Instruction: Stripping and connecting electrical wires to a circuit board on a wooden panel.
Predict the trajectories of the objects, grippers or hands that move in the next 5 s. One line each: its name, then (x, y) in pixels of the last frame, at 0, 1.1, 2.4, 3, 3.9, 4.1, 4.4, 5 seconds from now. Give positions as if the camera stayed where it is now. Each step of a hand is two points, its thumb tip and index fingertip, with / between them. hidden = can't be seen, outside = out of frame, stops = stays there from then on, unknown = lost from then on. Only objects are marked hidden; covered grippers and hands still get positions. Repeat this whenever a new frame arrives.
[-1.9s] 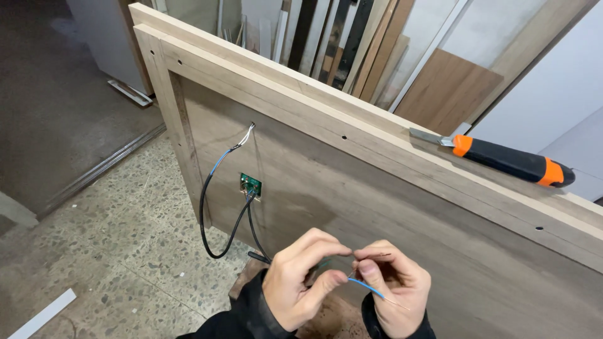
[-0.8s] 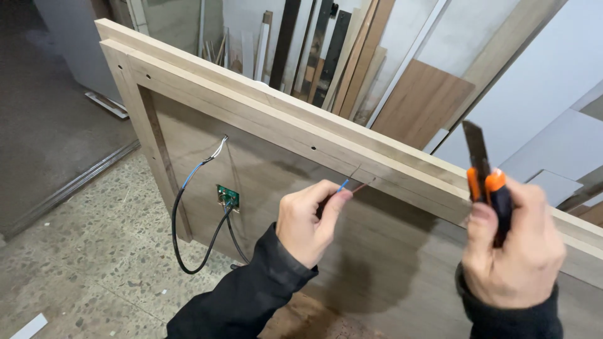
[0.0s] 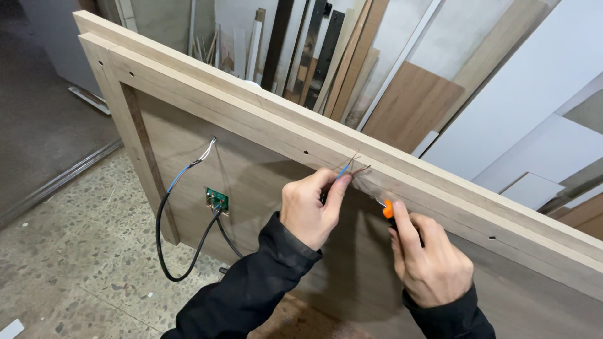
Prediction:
black cable with blue and brown stripped wires: (332, 184) (335, 186) (337, 192) (354, 188) (338, 194) (337, 198) (335, 201) (329, 210)
left hand: (347, 178)/(338, 184) (350, 178)/(341, 186) (349, 185)/(344, 186) (362, 186)/(361, 174) (357, 180)/(354, 182) (356, 183)/(352, 186) (354, 188)/(351, 187) (344, 197)/(343, 196)
right hand: (395, 230)/(396, 200) (401, 234)/(390, 205) (403, 241)/(384, 205) (388, 230)/(398, 208) (394, 227)/(392, 205) (394, 229)/(391, 205) (393, 230)/(389, 206) (389, 241)/(378, 213)

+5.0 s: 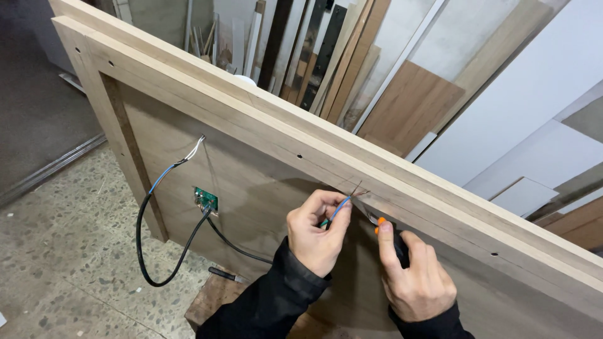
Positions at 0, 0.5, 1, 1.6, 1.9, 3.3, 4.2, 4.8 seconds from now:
orange and black utility knife: (393, 238) (393, 237) (393, 238) (394, 241) (393, 241) (396, 241) (393, 237) (397, 252)
black cable with blue and brown stripped wires: (331, 218) (332, 217) (332, 220) (332, 220) (332, 220) (335, 210) (335, 221) (339, 238)
left hand: (348, 205)/(346, 204) (347, 203)/(345, 201) (347, 202)/(343, 202) (349, 204)/(344, 200) (348, 204)/(344, 200) (351, 202)/(350, 207) (350, 210)/(345, 205) (345, 219)/(341, 217)
right hand: (393, 252)/(383, 223) (392, 251)/(382, 222) (395, 252)/(381, 222) (395, 254)/(385, 223) (396, 256)/(383, 223) (402, 263)/(385, 224) (396, 252)/(383, 223) (393, 255)/(406, 229)

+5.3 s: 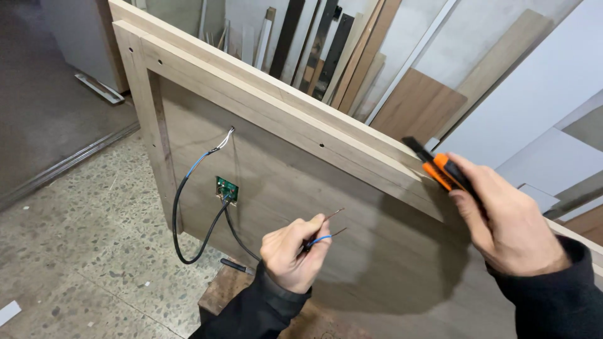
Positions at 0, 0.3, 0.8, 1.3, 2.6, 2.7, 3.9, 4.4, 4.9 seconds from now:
orange and black utility knife: (450, 176) (456, 168) (445, 176) (450, 176) (466, 181) stops
black cable with blue and brown stripped wires: (310, 244) (306, 254) (305, 263) (314, 259) (323, 270) (323, 272) (310, 268) (307, 274) (308, 279)
left hand: (328, 223)/(320, 217) (323, 236)/(316, 228) (325, 245)/(319, 239) (336, 246)/(333, 239) (351, 279)/(351, 273) (350, 280)/(350, 275) (327, 287)/(324, 287) (325, 296)/(318, 299) (325, 301)/(315, 302)
right hand: (462, 190)/(466, 154) (474, 211)/(461, 144) (464, 192)/(453, 160) (458, 194)/(471, 155) (365, 280)/(379, 265) (364, 282)/(379, 266) (335, 291)/(335, 280) (333, 301)/(336, 295) (338, 309)/(336, 301)

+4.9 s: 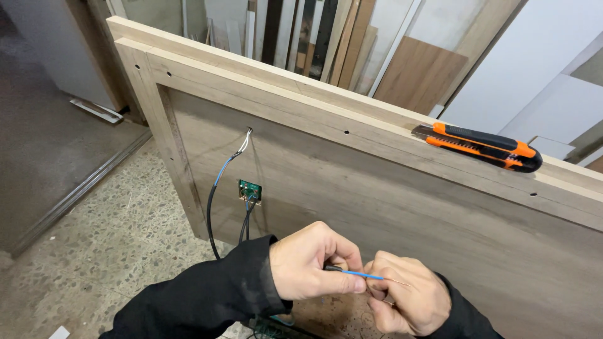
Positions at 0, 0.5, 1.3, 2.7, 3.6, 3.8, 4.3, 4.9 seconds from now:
black cable with blue and brown stripped wires: (340, 270) (339, 271) (332, 257) (341, 290) (326, 284) (324, 283) (321, 283) (269, 222)
left hand: (362, 288)/(353, 291) (359, 288)/(351, 291) (351, 275)/(349, 277) (340, 292)/(351, 281) (333, 293)/(341, 285) (331, 294)/(340, 289) (328, 296)/(336, 291) (289, 230)/(291, 227)
right hand: (375, 294)/(373, 287) (373, 299)/(373, 293) (359, 302)/(373, 266) (356, 291)/(367, 286) (354, 295)/(365, 292) (354, 299)/(365, 295) (356, 310)/(367, 300) (412, 275)/(416, 273)

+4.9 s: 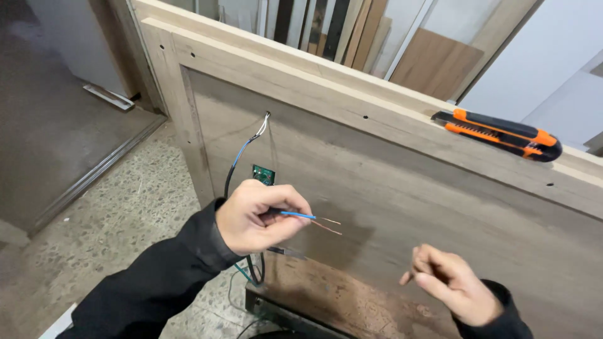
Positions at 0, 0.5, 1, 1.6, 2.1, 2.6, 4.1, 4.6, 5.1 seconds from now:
orange and black utility knife: (497, 134) (497, 134) (497, 134) (497, 134) (497, 134) (497, 134) (497, 134) (497, 134) (567, 146)
black cable with blue and brown stripped wires: (281, 213) (306, 222) (338, 255) (381, 285) (403, 290) (371, 264) (365, 259) (292, 236) (292, 236)
green wire: (243, 273) (243, 273) (332, 258) (432, 275) (424, 293) (376, 282) (471, 275) (460, 271) (559, 287)
left hand: (300, 221)/(302, 218) (330, 232)/(328, 231) (361, 258)/(360, 255) (408, 295)/(406, 293) (425, 295)/(425, 287) (393, 265)/(390, 266) (383, 263)/(379, 256) (420, 272)/(431, 277) (432, 265)/(437, 261)
right hand: (419, 272)/(424, 270) (378, 250)/(365, 226) (323, 281)/(320, 270) (390, 271)/(386, 262) (376, 273)/(373, 269) (345, 295)/(345, 274) (423, 290)/(410, 287) (397, 309)/(395, 287) (494, 151)/(515, 122)

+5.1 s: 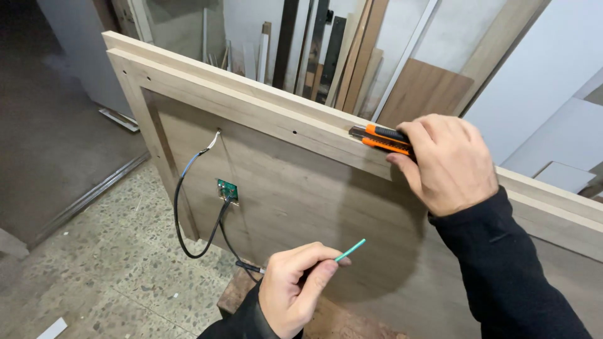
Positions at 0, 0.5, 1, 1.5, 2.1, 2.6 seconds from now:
orange and black utility knife: (396, 142) (406, 261) (424, 266) (413, 277) (414, 288) (434, 265)
green wire: (343, 255) (349, 232) (369, 248) (374, 261) (373, 259) (385, 246)
left hand: (330, 263)/(340, 260) (340, 236)/(346, 233) (359, 251)/(367, 249) (368, 260)/(371, 254) (365, 259)/(360, 256) (372, 242)/(368, 235)
right hand: (396, 158)/(407, 131) (412, 272)/(406, 242) (435, 283)/(413, 255) (382, 268)/(387, 267) (386, 268)/(396, 266) (401, 263)/(407, 260)

